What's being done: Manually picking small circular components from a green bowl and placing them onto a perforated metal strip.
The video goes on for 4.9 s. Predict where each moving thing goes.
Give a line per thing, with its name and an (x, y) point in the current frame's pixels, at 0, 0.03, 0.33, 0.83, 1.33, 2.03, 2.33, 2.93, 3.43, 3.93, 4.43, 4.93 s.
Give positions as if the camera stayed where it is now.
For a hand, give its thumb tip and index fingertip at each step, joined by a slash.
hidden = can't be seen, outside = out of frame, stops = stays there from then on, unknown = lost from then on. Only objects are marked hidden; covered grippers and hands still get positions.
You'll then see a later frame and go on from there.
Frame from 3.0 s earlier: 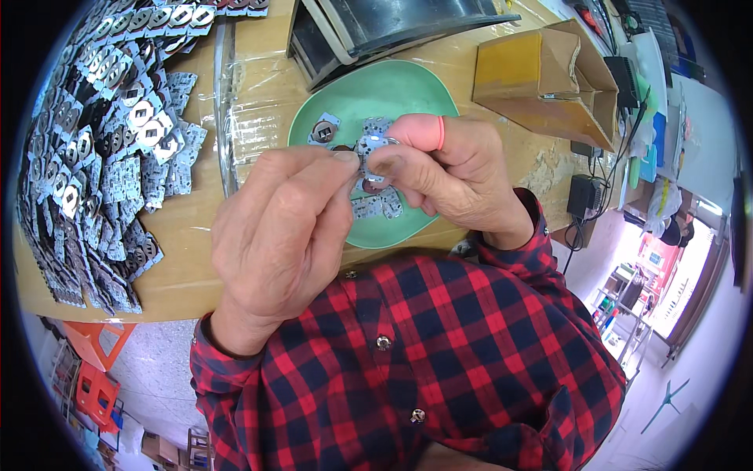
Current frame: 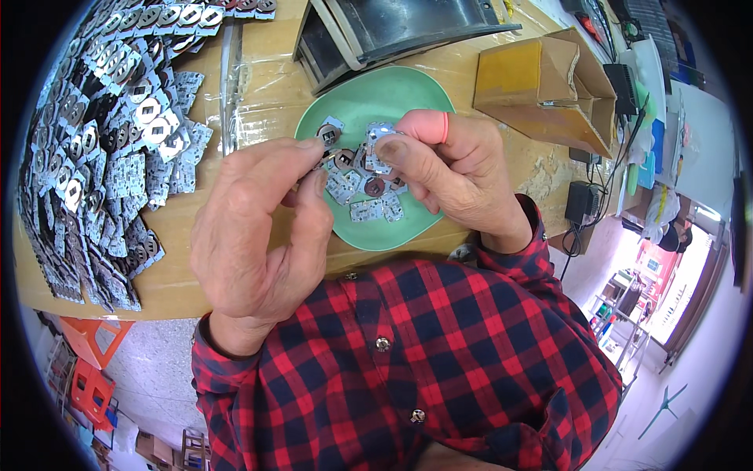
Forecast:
short circuit board strip: (318, 165) (318, 165) (325, 165) (344, 161) (347, 170) (351, 183) (359, 183) (340, 178) (356, 171) (362, 176) (357, 166) (346, 172)
small circuit board: (380, 151) (380, 151) (383, 149) (388, 158) (381, 172) hidden hidden hidden hidden hidden hidden hidden
small circuit board: hidden hidden hidden hidden hidden hidden hidden (388, 157) (379, 164) (380, 168) (383, 162) (374, 168)
left hand: (312, 169)/(310, 143) (312, 169)/(310, 143) (316, 168)/(315, 142) (326, 177)/(325, 149) (346, 204)/(361, 185) (343, 190)/(337, 151) (351, 192)/(348, 159) (336, 190)/(335, 151) (347, 182)/(342, 162) (342, 183)/(348, 165) (334, 170)/(336, 154) (337, 190)/(340, 172)
right hand: (386, 143)/(394, 173) (386, 143)/(393, 173) (393, 142)/(396, 172) (404, 142)/(400, 174) (396, 150)/(387, 173) (402, 189)/(402, 187) (382, 208)/(387, 187) (400, 137)/(397, 182) (387, 150)/(391, 190) (390, 153)/(395, 194) (397, 146)/(403, 186) (398, 153)/(393, 164)

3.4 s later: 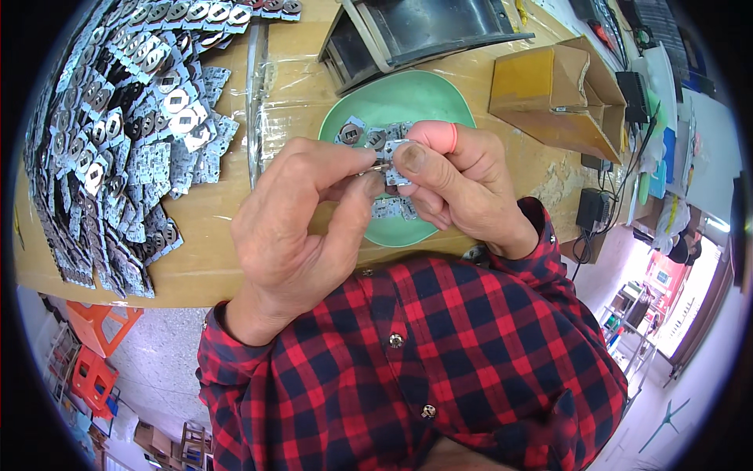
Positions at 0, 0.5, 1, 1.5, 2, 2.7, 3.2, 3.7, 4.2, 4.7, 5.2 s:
silver coin cell battery: hidden hidden hidden hidden (420, 166) hidden hidden (433, 161) (426, 161) (422, 153) (410, 188)
short circuit board strip: (374, 168) (381, 172) (376, 163) (366, 168) (400, 194) (402, 197) (399, 165) hidden hidden hidden hidden
long circuit board strip: (177, 104) (177, 104) (177, 104) (177, 104) (177, 104) (177, 104) (177, 104) (177, 104) (196, 137) (328, 219) (281, 219)
left hand: (365, 179)/(361, 158) (361, 179)/(368, 161) (354, 166)/(357, 150) (356, 186)/(360, 167) (372, 191)/(382, 160) (379, 201)/(389, 179) (372, 194)/(365, 150) (258, 130)/(224, 110) (215, 189)/(164, 157) (303, 268)/(303, 226) (315, 269)/(305, 224)
right hand: (405, 148)/(408, 188) (408, 151)/(411, 191) (414, 145)/(419, 184) (416, 151)/(410, 163) (421, 177)/(412, 167) (413, 182)/(417, 216) (417, 144)/(419, 191) (443, 138)/(439, 157) (440, 139)/(430, 159) (438, 138)/(421, 181) (425, 184)/(414, 208)

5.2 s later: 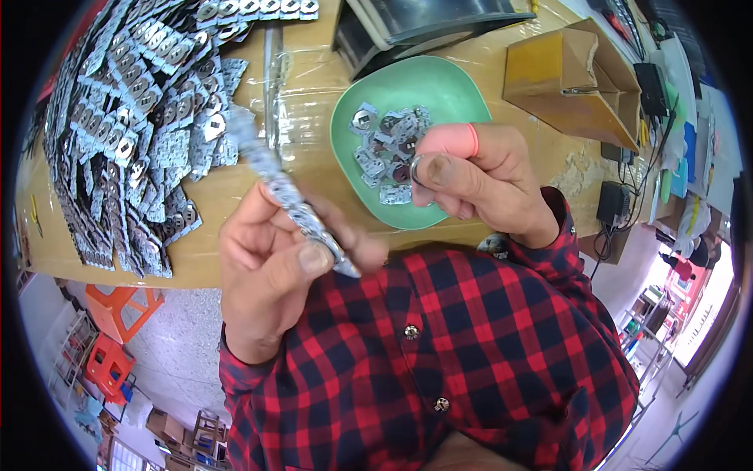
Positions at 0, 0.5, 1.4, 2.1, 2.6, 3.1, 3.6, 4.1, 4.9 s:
silver coin cell battery: (419, 170) (426, 177) (412, 188) hidden hidden (417, 146) (418, 170) hidden hidden
long circuit board strip: (292, 198) (312, 179) (359, 210) (382, 171) (374, 163) (379, 180) (351, 189) (368, 211) hidden
left hand: (323, 246)/(316, 205) (357, 202)/(348, 164) (367, 217)/(361, 178) (355, 189)/(376, 153) (357, 173)/(360, 149) (351, 192)/(363, 170) (360, 188)/(368, 163) (379, 216)/(379, 197) (357, 186)/(380, 163)
right hand: (432, 165)/(423, 191) (426, 201)/(417, 180) (408, 203)/(411, 192) (416, 166)/(412, 180) (420, 156)/(413, 175) (409, 160)/(411, 167) (411, 190)/(419, 174) (409, 219)/(420, 205) (415, 155)/(414, 179)

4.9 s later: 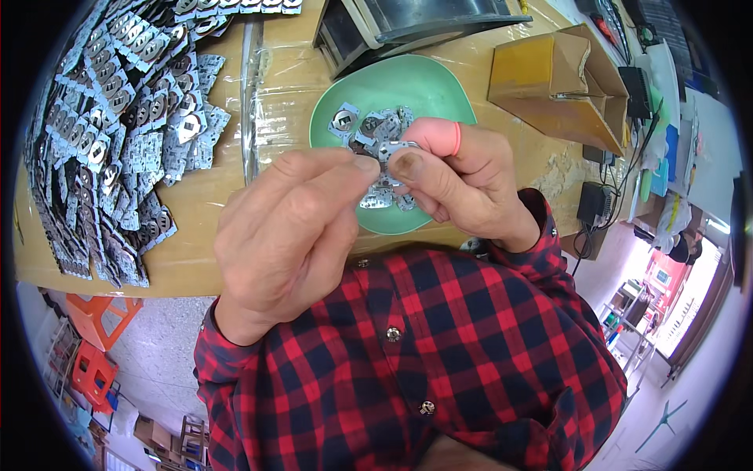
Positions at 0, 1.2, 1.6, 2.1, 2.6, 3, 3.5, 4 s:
long circuit board strip: hidden (337, 188) (348, 195) (353, 196) (349, 190) (354, 184) (361, 177) (368, 169)
left hand: (340, 189)/(366, 167) (343, 195)/(360, 161) (341, 194)/(366, 162) (363, 193)/(365, 166) (352, 188)/(350, 158) (348, 182)/(366, 162) (346, 187)/(362, 168) (340, 181)/(358, 147)
right hand: (401, 158)/(399, 182) (411, 169)/(411, 162) (404, 185)/(409, 180) (392, 198)/(400, 179) (403, 158)/(397, 180) (406, 155)/(403, 179) (399, 158)/(400, 175) (406, 167)/(413, 155)

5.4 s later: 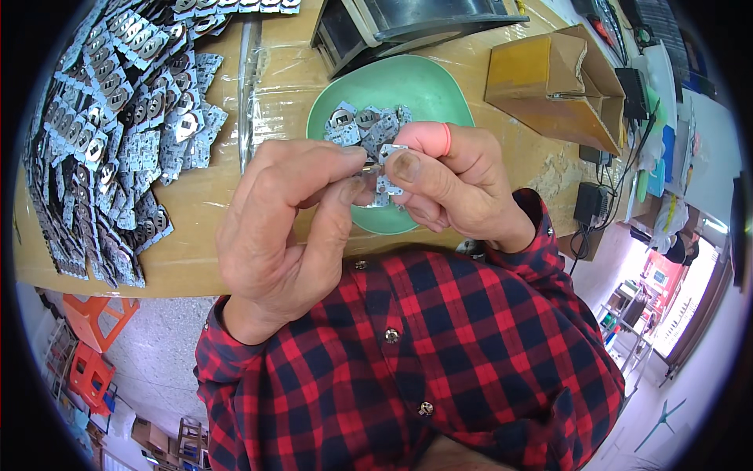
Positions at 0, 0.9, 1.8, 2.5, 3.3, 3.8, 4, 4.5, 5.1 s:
silver coin cell battery: hidden (404, 172) hidden hidden (411, 146) (399, 170) hidden hidden hidden
long circuit board strip: (362, 174) (364, 181) (375, 196) (370, 181) (350, 168) (376, 185) (386, 192) (394, 171) (393, 166)
left hand: (342, 180)/(346, 156) (345, 191)/(353, 156) (361, 208)/(371, 176) (351, 190)/(362, 159) (340, 183)/(338, 154) (356, 192)/(365, 161) (363, 195)/(373, 168) (376, 200)/(351, 139) (373, 186)/(361, 152)
right hand: (398, 159)/(397, 192) (396, 192)/(402, 172) (396, 205)/(406, 205) (398, 168)/(393, 188) (398, 162)/(403, 156) (398, 188)/(401, 183) (398, 188)/(402, 195) (414, 155)/(410, 190) (412, 144)/(411, 182)

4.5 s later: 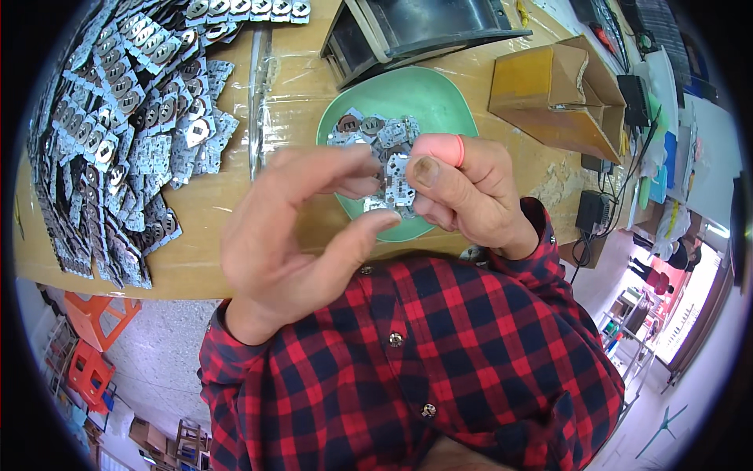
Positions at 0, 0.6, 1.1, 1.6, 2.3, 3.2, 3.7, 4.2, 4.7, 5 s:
silver coin cell battery: hidden hidden hidden (420, 153) (398, 186) (396, 187) (395, 187) (403, 181) hidden hidden
long circuit board strip: (399, 180) (398, 175) (417, 160) hidden hidden hidden hidden hidden hidden hidden
long circuit board strip: (147, 39) (147, 39) (147, 39) (159, 26) (328, 186) (365, 218) (251, 172) (311, 184) (343, 212) (340, 222)
left hand: (381, 209)/(358, 149) (379, 195)/(368, 162) (189, 108)/(173, 85) (136, 45)/outside (329, 206)/(310, 200) (355, 230)/(358, 213) (202, 163)/(199, 129) (250, 181)/(245, 146) (350, 232)/(352, 218) (365, 241)/(373, 216)
right hand: (418, 165)/(415, 199) (417, 154)/(415, 191) (436, 156)/(436, 178) (421, 156)/(433, 162) (408, 179)/(404, 209) (393, 210)/(402, 216) (406, 194)/(399, 206) (399, 197)/(395, 195) (396, 214)/(397, 208) (411, 202)/(416, 233)

